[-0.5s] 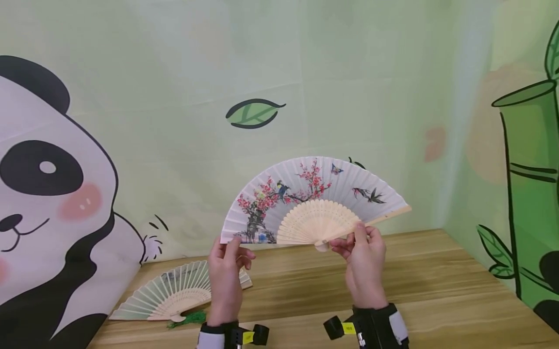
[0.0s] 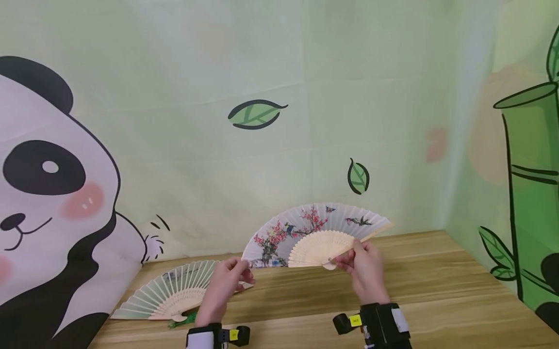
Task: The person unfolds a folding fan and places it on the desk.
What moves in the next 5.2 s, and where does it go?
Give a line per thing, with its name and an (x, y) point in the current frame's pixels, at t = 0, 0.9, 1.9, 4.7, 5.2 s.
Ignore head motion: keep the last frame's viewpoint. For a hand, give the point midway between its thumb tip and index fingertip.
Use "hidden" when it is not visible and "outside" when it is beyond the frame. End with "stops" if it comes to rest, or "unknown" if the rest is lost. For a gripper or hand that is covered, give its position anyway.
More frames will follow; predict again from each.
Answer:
folding fan with birds and red blossoms: (318, 233) (307, 272) (304, 282) (316, 288) (316, 288)
pale lilac folding fan with pink petals: hidden hidden outside hidden (184, 307)
left hand: (250, 256) (251, 307) (242, 314) unknown
right hand: (345, 237) (335, 261) (340, 263) (228, 289) (226, 298)

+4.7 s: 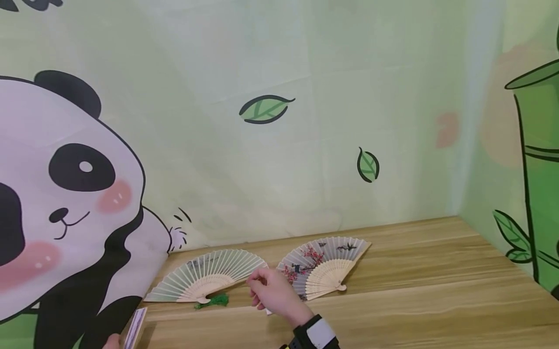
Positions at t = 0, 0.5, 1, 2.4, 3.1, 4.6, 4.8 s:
pale lilac folding fan with pink petals: hidden (207, 290) (275, 270) (318, 238) (318, 238) (320, 224) (320, 223)
right hand: (246, 274) (244, 282) (269, 265) (315, 233) (315, 231) (333, 218) (335, 217)

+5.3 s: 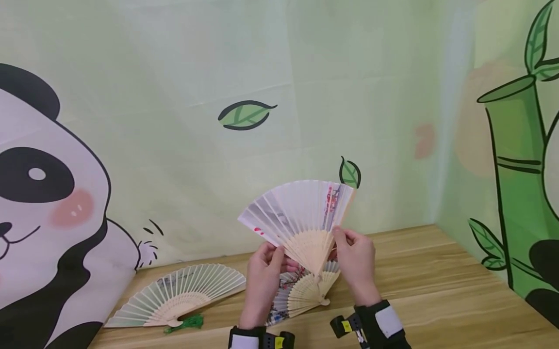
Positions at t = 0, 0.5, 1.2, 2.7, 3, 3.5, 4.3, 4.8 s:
pale lilac folding fan with pink petals: (305, 228) (306, 223) (303, 216) (298, 203) (301, 200) (320, 210) (381, 229) (398, 242)
left hand: (282, 243) (280, 242) (271, 237) (261, 233) (264, 233) (275, 236) (307, 261) (325, 270)
right hand: (325, 226) (330, 224) (336, 224) (338, 222) (342, 221) (358, 220) (411, 236) (425, 247)

